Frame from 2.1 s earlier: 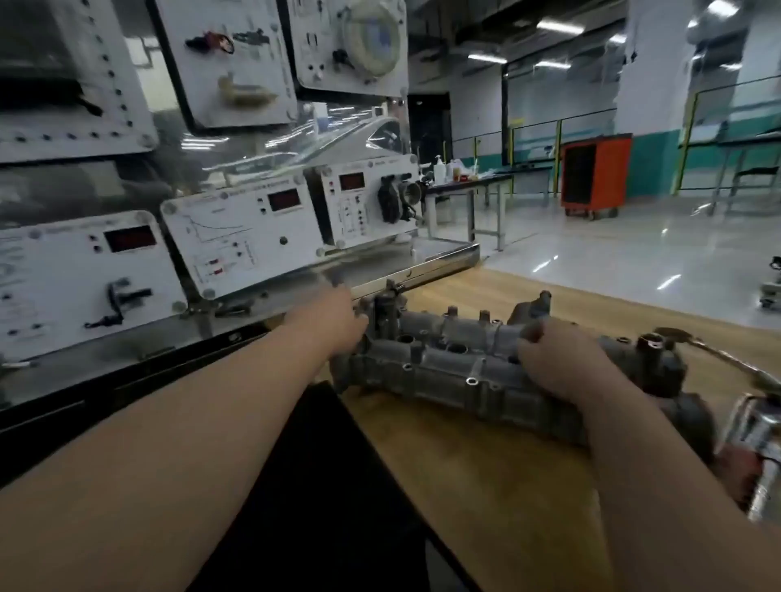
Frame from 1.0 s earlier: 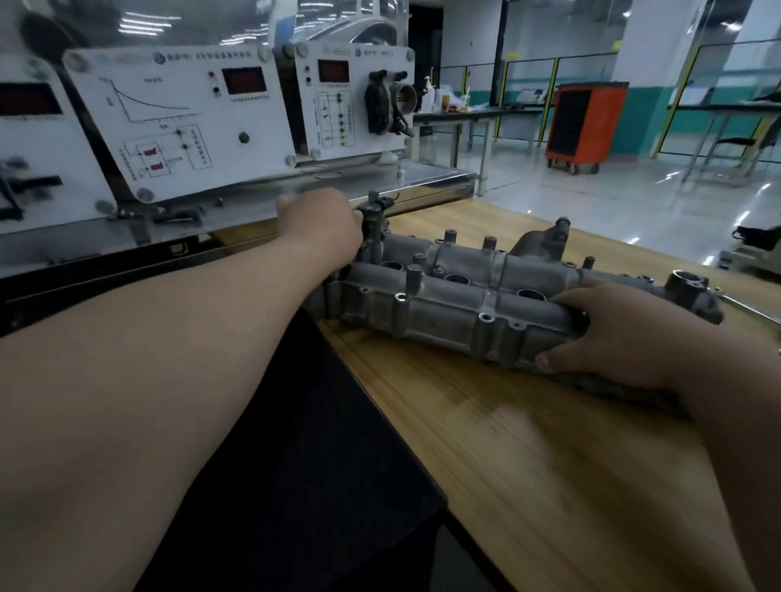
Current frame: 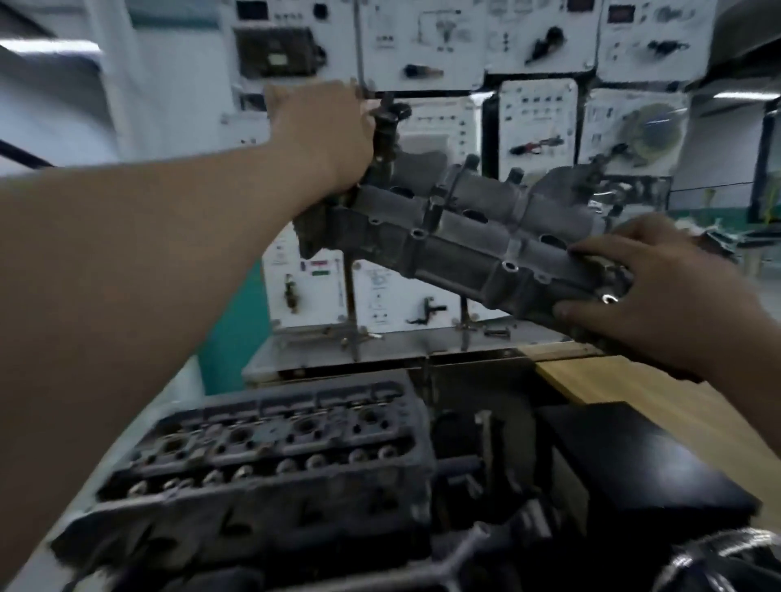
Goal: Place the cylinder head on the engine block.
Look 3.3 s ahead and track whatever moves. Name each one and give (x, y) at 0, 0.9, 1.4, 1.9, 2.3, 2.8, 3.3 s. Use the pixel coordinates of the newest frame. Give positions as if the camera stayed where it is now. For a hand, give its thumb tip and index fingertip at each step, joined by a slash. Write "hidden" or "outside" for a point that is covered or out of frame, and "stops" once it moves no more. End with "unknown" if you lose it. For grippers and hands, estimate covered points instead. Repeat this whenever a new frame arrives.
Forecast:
grey metal cylinder head: (482, 250) (240, 449) (262, 449) (265, 430) (262, 428) (260, 435) (263, 435)
left hand: (367, 101)/(334, 131) (89, 387)/(75, 421) (104, 382)/(86, 401) (108, 373)/(91, 393) (108, 375)/(81, 400) (97, 380)/(84, 397) (97, 382)/(75, 415)
right hand: (551, 307)/(568, 250) (272, 477)/(303, 402) (409, 378)/(422, 376) (434, 384)/(437, 430) (432, 369)/(426, 394) (433, 378)/(439, 410) (431, 378)/(438, 407)

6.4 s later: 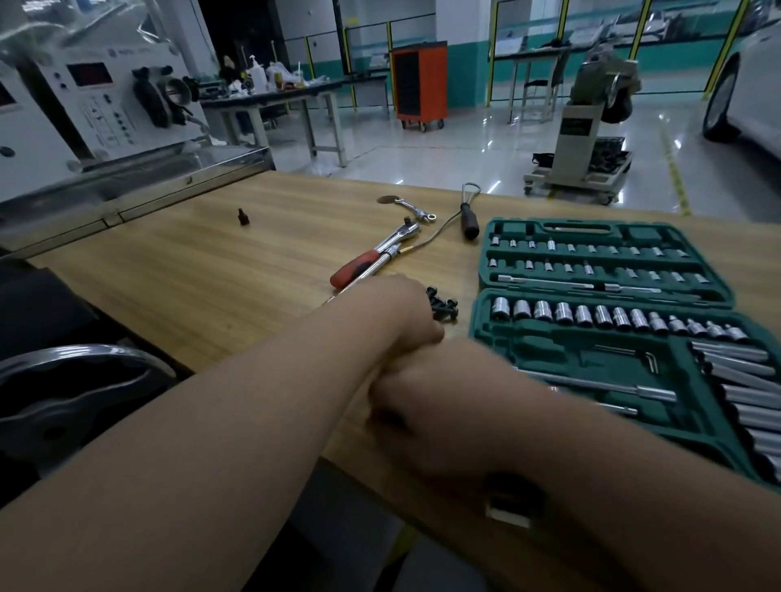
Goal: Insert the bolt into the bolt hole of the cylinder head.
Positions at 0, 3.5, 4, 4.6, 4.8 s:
bunch of long steel bolts: (439, 308) (400, 411) outside hidden hidden
left hand: (429, 322)/(409, 309) (438, 411)/(450, 420) outside unknown
right hand: (367, 414)/(387, 416) outside unknown

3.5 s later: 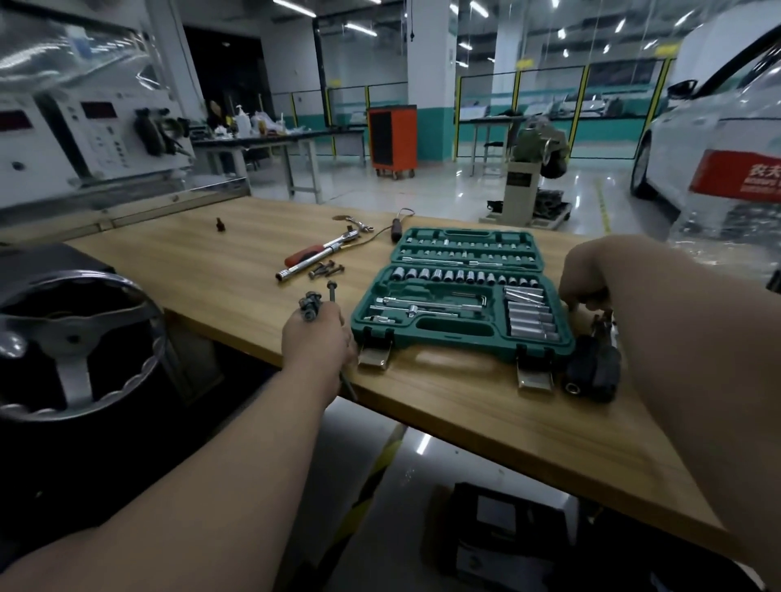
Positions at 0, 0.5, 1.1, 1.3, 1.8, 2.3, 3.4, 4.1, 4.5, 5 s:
bunch of long steel bolts: (312, 308) (12, 266) outside outside outside outside hidden hidden hidden hidden
left hand: (336, 309)/(344, 315) (81, 277)/(75, 280) outside outside outside outside unknown
right hand: (582, 303)/(590, 306) (95, 285)/(138, 319) outside outside outside outside unknown

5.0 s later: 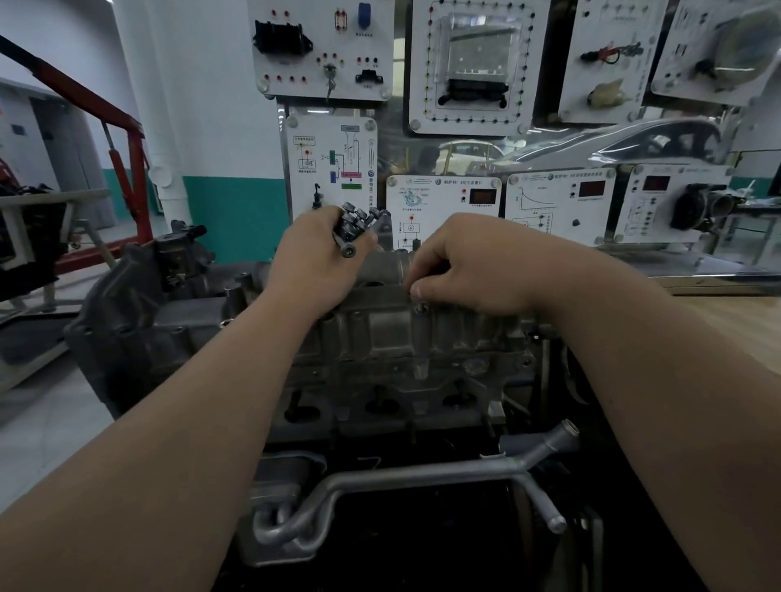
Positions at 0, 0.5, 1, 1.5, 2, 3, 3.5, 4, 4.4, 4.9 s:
bunch of long steel bolts: (355, 226) (347, 234) (350, 238) (352, 239) (347, 232) (346, 236) (337, 230) (318, 218) (300, 195) (182, 170)
long steel bolt: hidden hidden hidden hidden (450, 201) (514, 284) (507, 285) (508, 291) hidden hidden
left hand: (375, 231)/(356, 244) (360, 238)/(339, 242) (359, 245)/(339, 249) (362, 246)/(343, 248) (359, 237)/(343, 239) (362, 240)/(343, 247) (352, 234)/(340, 246) (342, 217)/(336, 237) (335, 207)/(330, 228) (205, 168)/(192, 200)
right hand: (407, 283)/(401, 293) (384, 273)/(431, 269) (378, 277)/(439, 283) (392, 282)/(423, 279) (482, 176)/(470, 179) (507, 264)/(481, 259) (488, 267)/(469, 254) (490, 276)/(480, 264) (312, 168)/(308, 183) (285, 168)/(282, 172)

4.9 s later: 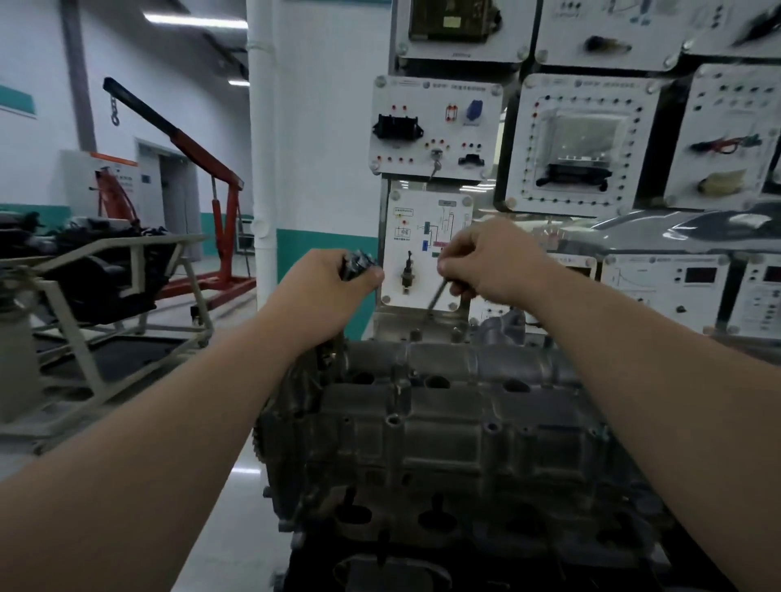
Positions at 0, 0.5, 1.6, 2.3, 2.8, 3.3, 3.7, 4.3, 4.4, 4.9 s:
bunch of long steel bolts: (356, 264) (342, 265) (343, 267) (352, 276) (356, 277) (358, 288) (373, 306) (392, 334) stops
long steel bolt: (438, 293) (407, 317) (406, 339) stops
long steel bolt: hidden hidden hidden hidden hidden (429, 261) (473, 312) (469, 326) (467, 326) (465, 338)
left hand: (379, 265)/(356, 289) (362, 262)/(353, 288) (360, 261)/(354, 287) (371, 275)/(357, 300) (380, 277)/(364, 304) (385, 289)/(365, 317) (391, 309)/(365, 327) (396, 334)/(381, 340) (397, 331)/(386, 336) (392, 334)/(379, 346)
right hand: (441, 265)/(439, 269) (408, 289)/(404, 291) (399, 314)/(410, 319) (401, 322)/(409, 325) (381, 282)/(366, 269) (448, 246)/(443, 251) (480, 284)/(468, 290) (464, 299)/(458, 306) (464, 296)/(455, 305) (466, 326)/(451, 324)

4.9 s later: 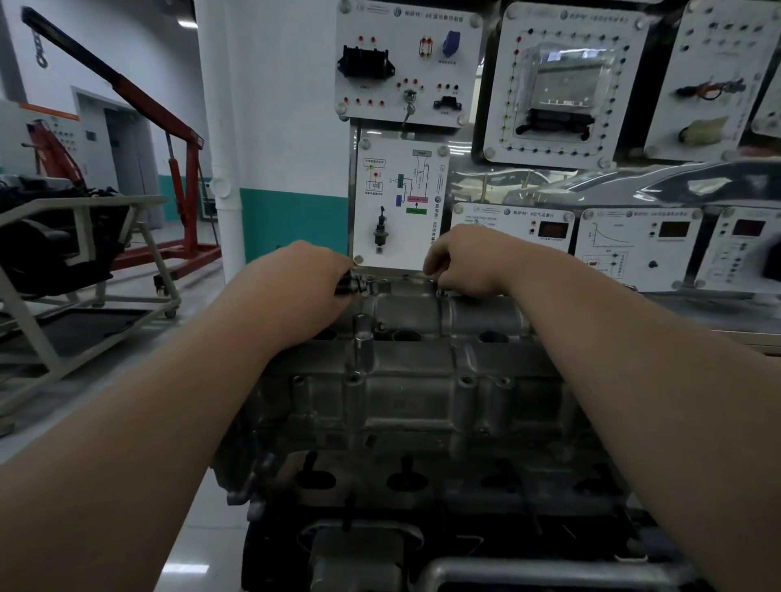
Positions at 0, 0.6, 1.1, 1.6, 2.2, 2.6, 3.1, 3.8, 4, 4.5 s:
bunch of long steel bolts: (351, 284) (348, 281) (396, 264) (445, 251) (441, 257) (438, 257) (445, 258) (447, 258) (448, 259) (455, 262)
long steel bolt: hidden hidden hidden hidden (530, 272) (528, 263) (522, 286) hidden hidden hidden
left hand: (355, 282)/(340, 295) (356, 279)/(336, 291) (412, 263)/(382, 288) (474, 252)/(479, 270) (463, 270)/(469, 287) (463, 273)/(462, 287) (469, 274)/(464, 288) (467, 275)/(465, 287) (468, 275)/(465, 289) (479, 268)/(486, 286)
right hand: (440, 275)/(423, 273) (430, 263)/(433, 268) (446, 275)/(428, 277) (464, 239)/(449, 243) (525, 234)/(508, 241) (542, 225)/(516, 229) (522, 256)/(510, 260) (508, 267)/(506, 247) (517, 271)/(509, 251) (471, 256)/(462, 261)

